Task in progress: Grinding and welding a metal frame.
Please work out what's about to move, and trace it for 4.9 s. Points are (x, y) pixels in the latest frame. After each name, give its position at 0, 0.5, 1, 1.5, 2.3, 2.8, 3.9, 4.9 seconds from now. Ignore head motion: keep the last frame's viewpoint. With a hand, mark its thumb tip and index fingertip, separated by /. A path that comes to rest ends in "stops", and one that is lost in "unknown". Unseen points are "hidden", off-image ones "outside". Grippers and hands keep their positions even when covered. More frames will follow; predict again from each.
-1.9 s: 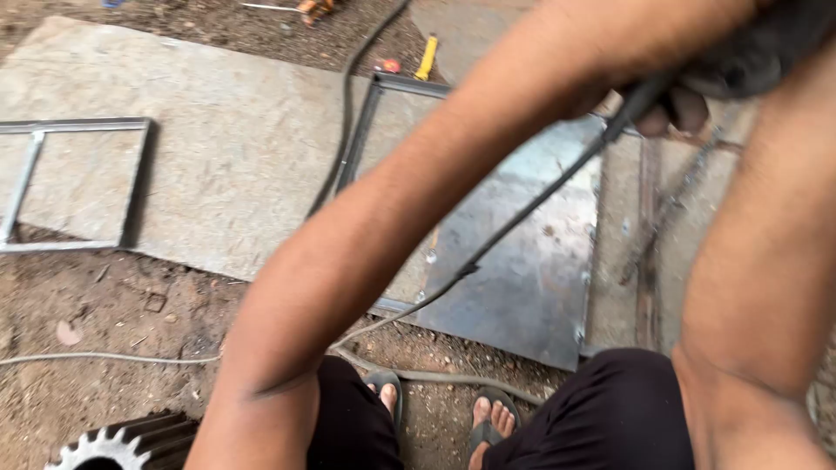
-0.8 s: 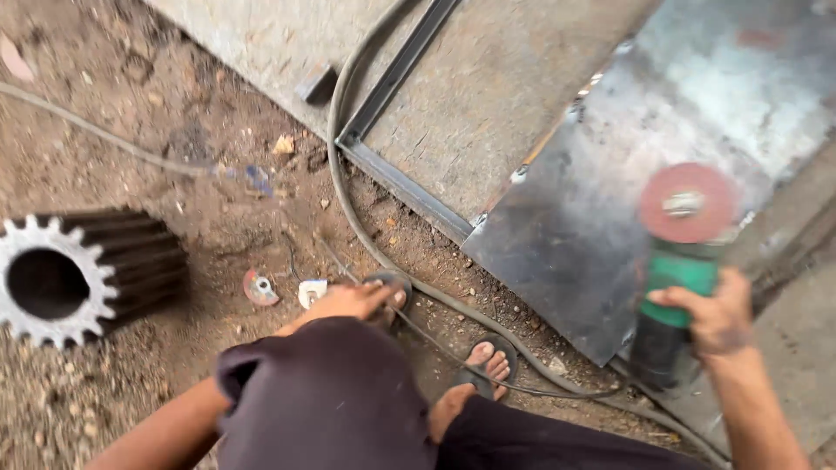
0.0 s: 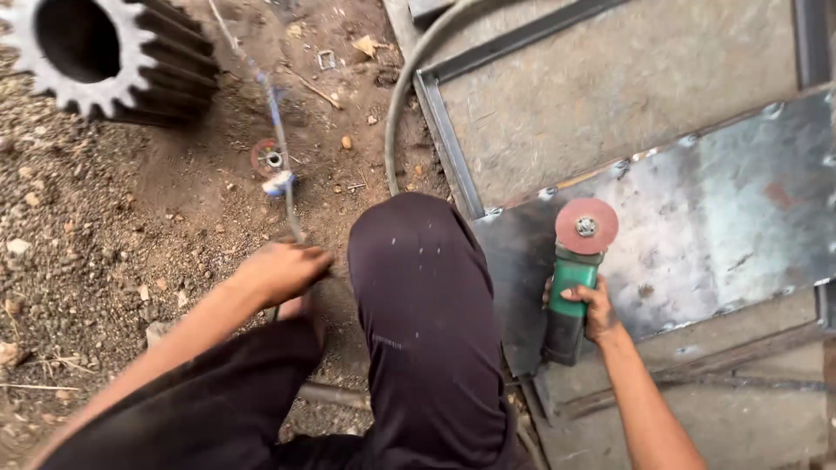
green angle grinder: (575, 278) (610, 304) (630, 315) (643, 331) (617, 299) (603, 329) (634, 341) (606, 214)
thin power cord with blue tape: (295, 228) (274, 224) (327, 241) (346, 188) (334, 147) (331, 166) (343, 200) (344, 183)
left hand: (318, 272)/(324, 259) (268, 292)/(280, 277) (391, 285)/(395, 277) (364, 230)/(366, 222) (294, 232)/(303, 224) (297, 237)/(304, 228) (355, 331)/(377, 295) (502, 277)/(516, 256)
right hand: (566, 296)/(556, 275) (608, 327)/(580, 307) (633, 315)/(596, 316) (652, 324)/(611, 327) (599, 288)/(597, 313) (600, 316)/(580, 332) (609, 362)/(602, 316) (585, 294)/(540, 251)

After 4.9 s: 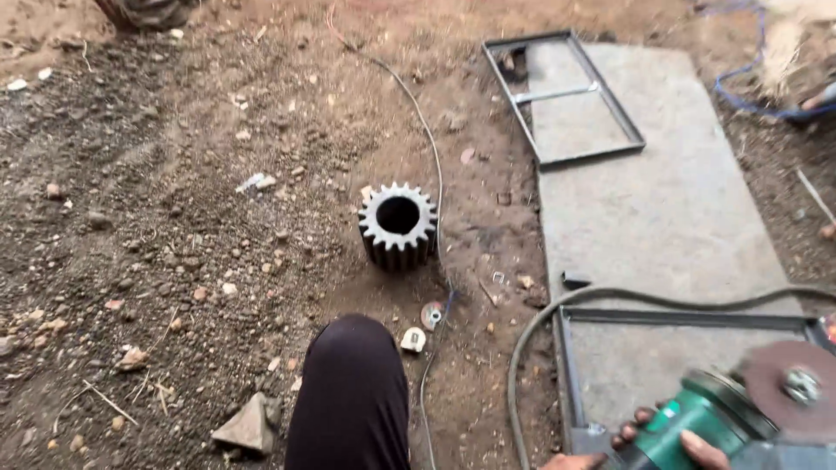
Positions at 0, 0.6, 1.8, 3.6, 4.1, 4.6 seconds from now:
green angle grinder: (712, 420) outside outside outside outside outside
left hand: (596, 468)/(610, 457) outside unknown
right hand: (709, 441)/(677, 404) outside outside outside outside outside

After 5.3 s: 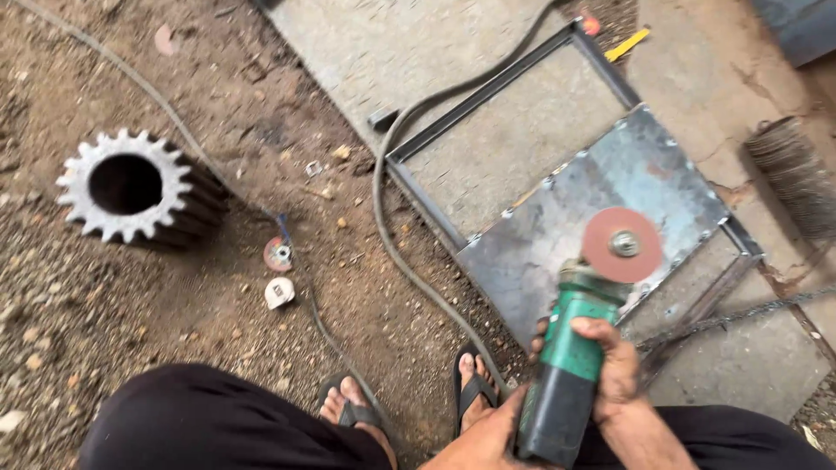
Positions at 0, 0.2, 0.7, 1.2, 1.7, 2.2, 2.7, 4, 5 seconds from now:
green angle grinder: (581, 333) (642, 306) (604, 236) (530, 242) (533, 242) (534, 241) (535, 241) (532, 247) (545, 242)
thin power cord with blue tape: (311, 294) (311, 294) (316, 276) (323, 305) (332, 302) (330, 305) (334, 298) (347, 270) (347, 285)
left hand: outside/(523, 433) outside/(542, 435) (419, 396)/(418, 360) (370, 387)/(357, 367) (389, 390)/(382, 363) (397, 374)/(366, 362) (409, 386)/(404, 355) (226, 342)/(245, 302) (361, 334)/(372, 320)
right hand: (579, 328)/(553, 311) (635, 306)/(605, 291) (586, 242)/(609, 226) (518, 251)/(527, 223) (520, 251)/(529, 226) (521, 250)/(529, 227) (521, 251)/(529, 228) (522, 256)/(533, 230) (533, 252)/(544, 223)

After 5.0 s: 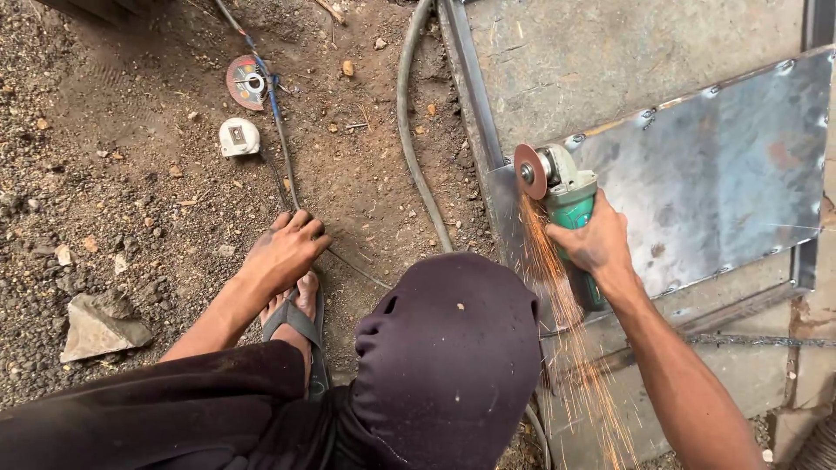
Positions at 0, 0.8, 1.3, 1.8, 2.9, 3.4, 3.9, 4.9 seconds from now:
green angle grinder: (570, 219) (572, 221) (574, 223) (584, 236) (619, 415) (666, 379) (672, 359) (674, 357)
thin power cord with blue tape: (294, 200) (297, 197) (298, 195) (298, 195) (325, 253) (435, 359) (432, 369) (434, 361)
left hand: (307, 255)/(325, 241) (309, 249)/(326, 236) (312, 251)/(328, 236) (321, 247)/(331, 237) (343, 292)/(347, 276) (377, 355)/(403, 318) (390, 375)/(401, 352) (403, 367)/(417, 347)
right hand: (550, 228)/(581, 193) (552, 229)/(584, 194) (553, 233)/(586, 199) (563, 249)/(594, 215) (602, 417)/(638, 410) (641, 385)/(669, 361) (648, 363)/(674, 337) (651, 361)/(675, 340)

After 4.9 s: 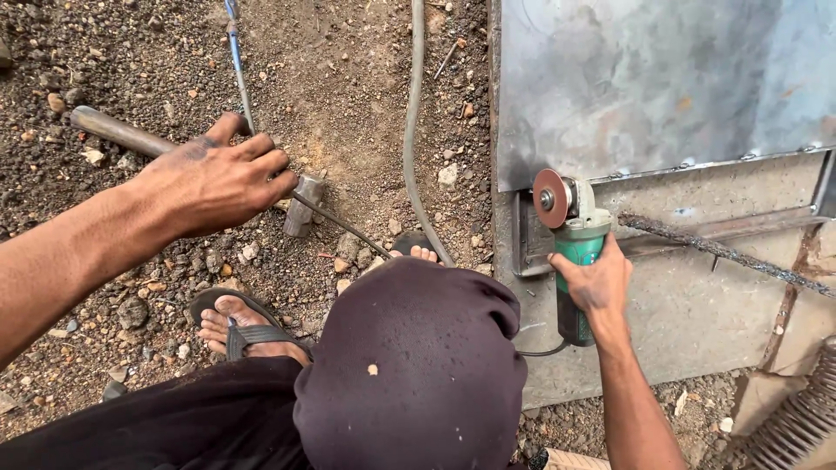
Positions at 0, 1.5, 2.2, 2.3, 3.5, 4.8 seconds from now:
green angle grinder: (579, 253) (586, 246) (590, 241) (591, 238) (605, 219) (616, 191)
thin power cord with blue tape: (253, 131) (256, 135) (263, 142) (265, 144) (271, 156) (276, 161)
left hand: (257, 186)/(282, 176) (260, 193)/(281, 183) (267, 200)/(287, 191) (267, 203)/(294, 191) (272, 211)/(296, 200) (281, 218)/(296, 208)
right hand: (554, 254)/(584, 238) (560, 248)/(592, 227) (564, 244)/(597, 228) (565, 240)/(597, 222) (578, 222)/(614, 202) (585, 196)/(622, 172)

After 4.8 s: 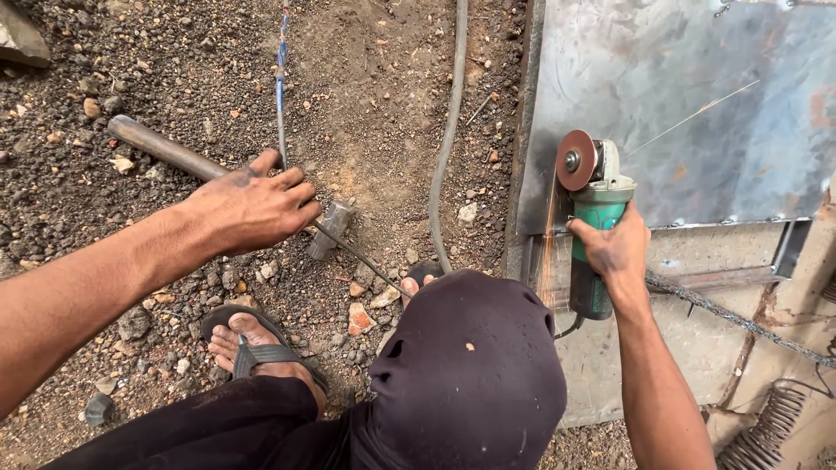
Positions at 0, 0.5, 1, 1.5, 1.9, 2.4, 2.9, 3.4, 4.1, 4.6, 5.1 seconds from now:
green angle grinder: (597, 219) (600, 213) (602, 199) (604, 189) (608, 180) (610, 173) (616, 158) (625, 146) (632, 131) (638, 125) (642, 117)
thin power cord with blue tape: (283, 159) (283, 163) (282, 166) (282, 169) (285, 171) (285, 173) (284, 174) (286, 176) stops
left hand: (283, 218)/(299, 209) (286, 223)/(302, 211) (288, 227)/(301, 215) (287, 228)/(301, 218) (291, 229)/(302, 217) (292, 230)/(299, 219) (291, 232)/(300, 220) (294, 233)/(299, 223) stops
right hand: (571, 222)/(603, 203) (574, 216)/(604, 198) (575, 204)/(606, 183) (577, 195)/(607, 174) (581, 187)/(610, 165) (582, 180)/(611, 161) (587, 168)/(618, 144) (595, 156)/(627, 137) (603, 141)/(637, 121) (608, 135)/(640, 117) (613, 128)/(646, 109)

